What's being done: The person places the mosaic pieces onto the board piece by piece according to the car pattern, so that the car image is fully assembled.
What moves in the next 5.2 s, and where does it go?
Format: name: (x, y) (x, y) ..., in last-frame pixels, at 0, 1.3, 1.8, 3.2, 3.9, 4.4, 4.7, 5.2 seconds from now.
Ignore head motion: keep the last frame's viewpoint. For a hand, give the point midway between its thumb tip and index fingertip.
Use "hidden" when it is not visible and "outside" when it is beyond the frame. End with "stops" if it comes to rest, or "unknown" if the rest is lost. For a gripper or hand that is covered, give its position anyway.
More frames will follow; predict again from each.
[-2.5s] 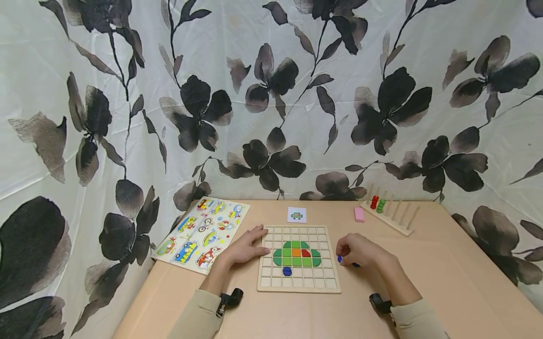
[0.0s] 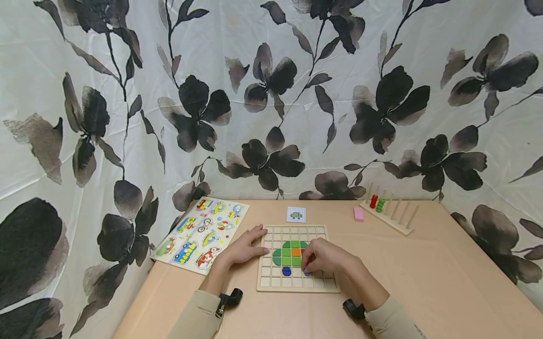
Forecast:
blue semicircle mosaic piece: hidden (354, 262) (351, 261) (320, 254) (312, 270) (311, 272) stops
right hand: (302, 273) (354, 265) (352, 264) (319, 258) (310, 267) (308, 271) stops

